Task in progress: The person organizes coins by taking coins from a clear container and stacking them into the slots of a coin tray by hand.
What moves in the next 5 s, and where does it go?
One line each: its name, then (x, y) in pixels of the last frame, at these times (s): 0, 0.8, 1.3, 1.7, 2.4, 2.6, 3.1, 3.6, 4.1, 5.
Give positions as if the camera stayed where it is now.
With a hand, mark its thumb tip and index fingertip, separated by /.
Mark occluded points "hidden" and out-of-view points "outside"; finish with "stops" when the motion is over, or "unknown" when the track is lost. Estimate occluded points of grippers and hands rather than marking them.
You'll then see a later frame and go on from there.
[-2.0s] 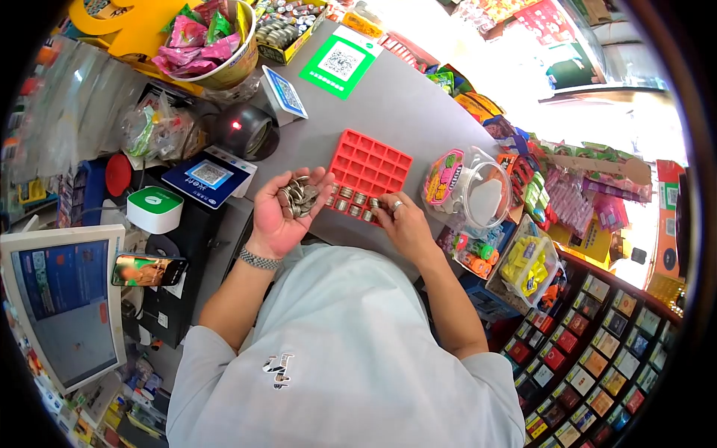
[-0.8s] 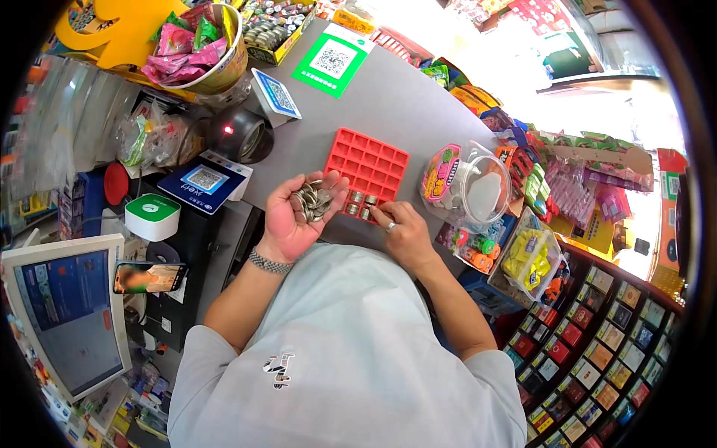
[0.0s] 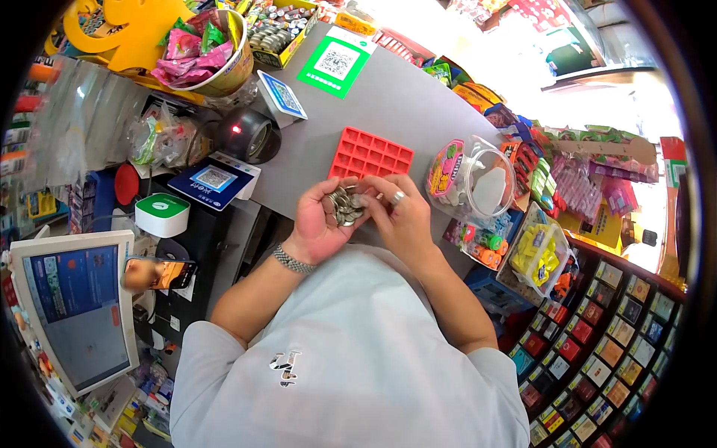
handful of silver coins: (345, 206) (321, 198) (338, 198) (351, 206) (350, 204) (350, 204) (347, 203) (347, 208) (345, 203) (336, 190)
left hand: (331, 179)/(349, 180) (308, 174)/(321, 173) (323, 172)/(339, 170) (340, 181)/(358, 180) (346, 178)/(379, 169) (346, 180)/(375, 168) (340, 182)/(367, 168) (338, 184)/(363, 170) (334, 178)/(352, 170) (324, 164)/(331, 163)
right hand: (365, 201)/(368, 190) (390, 206)/(385, 195) (375, 207)/(371, 191) (366, 201)/(366, 186) (361, 210)/(359, 195) (359, 210)/(362, 199) (357, 209)/(360, 205) (360, 198)/(365, 197) (362, 203)/(366, 189) (351, 209)/(359, 194)

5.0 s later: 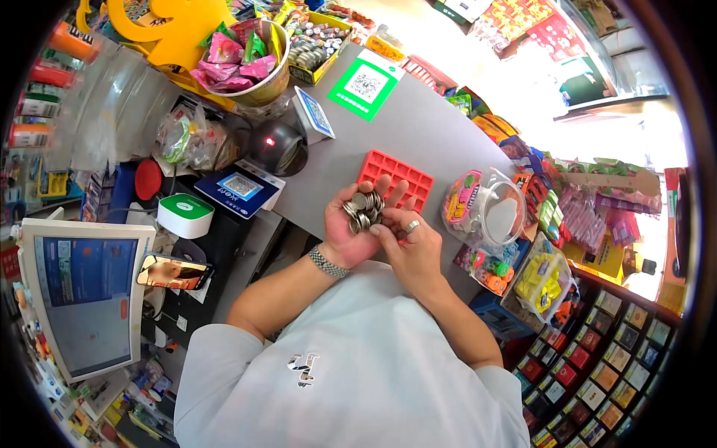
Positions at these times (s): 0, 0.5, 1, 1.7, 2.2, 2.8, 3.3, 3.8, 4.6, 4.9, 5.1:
handful of silver coins: (364, 211) (367, 208) (371, 211) (372, 232) (340, 232) (332, 236) (336, 232) (344, 230) (353, 228) (365, 227) (369, 228)
left hand: (355, 185)/(363, 185) (355, 184)/(369, 181) (358, 192)/(376, 190) (360, 215)/(373, 211) (324, 217)/(334, 211) (320, 222)/(329, 218) (322, 219)/(334, 213) (330, 216)/(341, 211) (341, 205)/(355, 207) (350, 204)/(365, 211) (358, 207)/(373, 215)
right hand: (376, 229)/(384, 216) (380, 229)/(385, 220) (368, 234)/(382, 215) (370, 285)/(370, 270) (399, 246)/(404, 235) (406, 244)/(408, 238) (404, 249)/(410, 247) (406, 249)/(409, 245) (406, 229)/(409, 225) (374, 238)/(378, 236) (370, 236)/(379, 230)

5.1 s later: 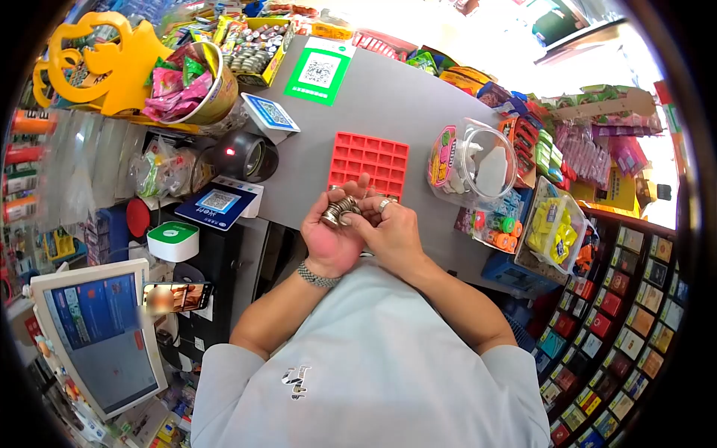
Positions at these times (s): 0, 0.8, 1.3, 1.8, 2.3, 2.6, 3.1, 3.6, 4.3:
handful of silver coins: (339, 212) (344, 214) (351, 212) (319, 209) (316, 213) (318, 213) (325, 211) (345, 211) (343, 208)
left hand: (325, 192)/(339, 197) (332, 193)/(342, 201) (335, 193)/(343, 197) (303, 190)/(310, 195) (299, 195)/(305, 200) (301, 195)/(308, 200) (309, 193)/(316, 199) (330, 190)/(340, 197) (330, 188)/(341, 189)
right hand: (346, 219)/(357, 211) (357, 218)/(360, 205) (381, 210)/(384, 198) (406, 200)/(405, 190) (401, 200)/(399, 191) (399, 207)/(390, 193) (405, 208)/(397, 194) (346, 231)/(351, 224) (351, 222)/(359, 220)

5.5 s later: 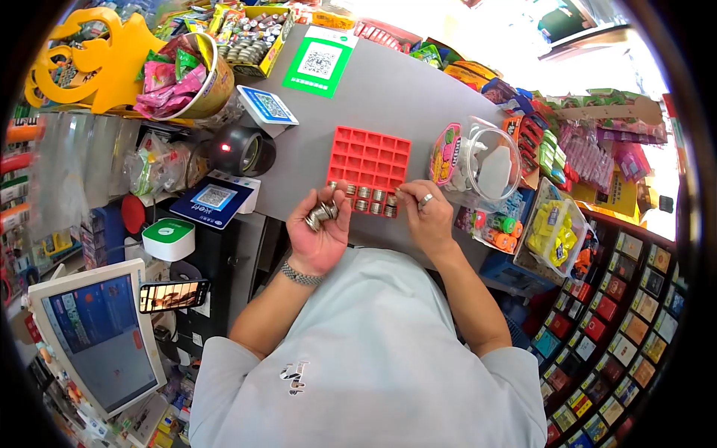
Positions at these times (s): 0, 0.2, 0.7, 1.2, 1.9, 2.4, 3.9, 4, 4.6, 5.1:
handful of silver coins: (320, 215) (323, 212) (336, 210) (343, 210) (354, 215) (332, 206) (345, 231) (349, 229) (361, 222) (362, 229)
left hand: (308, 195)/(320, 192) (308, 193)/(321, 191) (322, 190)/(337, 186) (333, 190)/(352, 184) (346, 194)/(373, 185) (320, 188)/(342, 177) (333, 206)/(345, 209) (338, 205)/(350, 209) (350, 199)/(369, 199) (356, 211)/(372, 207)
right hand: (400, 197)/(400, 191) (396, 202)/(394, 196) (395, 209)/(394, 197) (376, 204)/(374, 205) (390, 207)/(393, 198) (404, 212)/(401, 193) (403, 211)/(401, 200) (399, 204)/(401, 197) (376, 230)/(369, 209) (384, 230)/(373, 213)

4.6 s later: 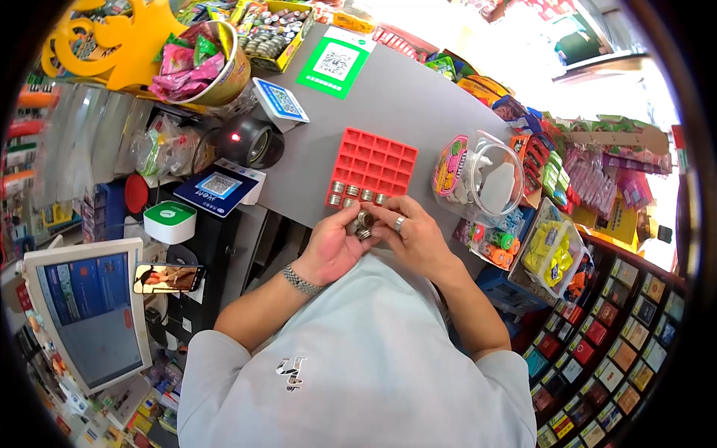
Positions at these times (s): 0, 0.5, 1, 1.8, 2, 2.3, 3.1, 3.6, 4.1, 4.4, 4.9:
handful of silver coins: (362, 224) (362, 231) (357, 234) (297, 219) (298, 217) (299, 215) (312, 212) (321, 207) (319, 204) (328, 210) (334, 211)
left hand: (353, 200)/(372, 202) (357, 213)/(373, 210) (351, 210)/(375, 212) (287, 199)/(309, 199) (288, 196)/(310, 197) (288, 193)/(311, 192) (298, 193)/(320, 192) (306, 192)/(325, 183) (308, 200)/(325, 184) (321, 211)/(332, 195) (326, 201)/(337, 187)
right hand: (376, 233)/(371, 212) (383, 233)/(374, 216) (373, 243)/(367, 227) (340, 178)/(338, 166) (345, 178)/(341, 170) (348, 179)/(345, 172) (323, 228)/(315, 213) (326, 215)/(321, 190) (331, 212)/(328, 187) (337, 218)/(329, 190) (341, 219)/(340, 201)

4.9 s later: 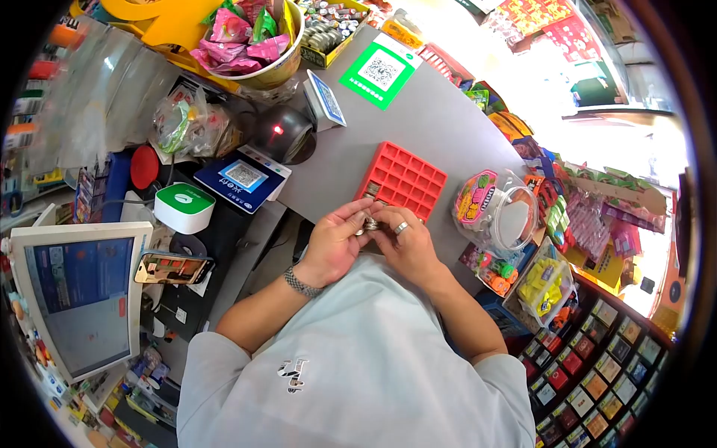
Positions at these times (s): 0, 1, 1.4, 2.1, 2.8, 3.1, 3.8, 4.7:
handful of silver coins: (367, 224) (339, 215) (337, 209) (335, 209) (356, 232) (341, 217) (356, 223) hidden
left hand: (361, 214)/(372, 201) (336, 200)/(346, 189) (334, 203)/(344, 190) (320, 192)/(341, 188) (359, 230)/(368, 210) (339, 205)/(349, 191) (339, 189)/(371, 198) (354, 217)/(364, 210)
right hand: (374, 233)/(376, 216) (393, 209)/(391, 200) (397, 201)/(396, 191) (382, 195)/(375, 181) (372, 232)/(370, 217) (383, 189)/(381, 181) (377, 231)/(370, 209) (369, 263)/(366, 250)

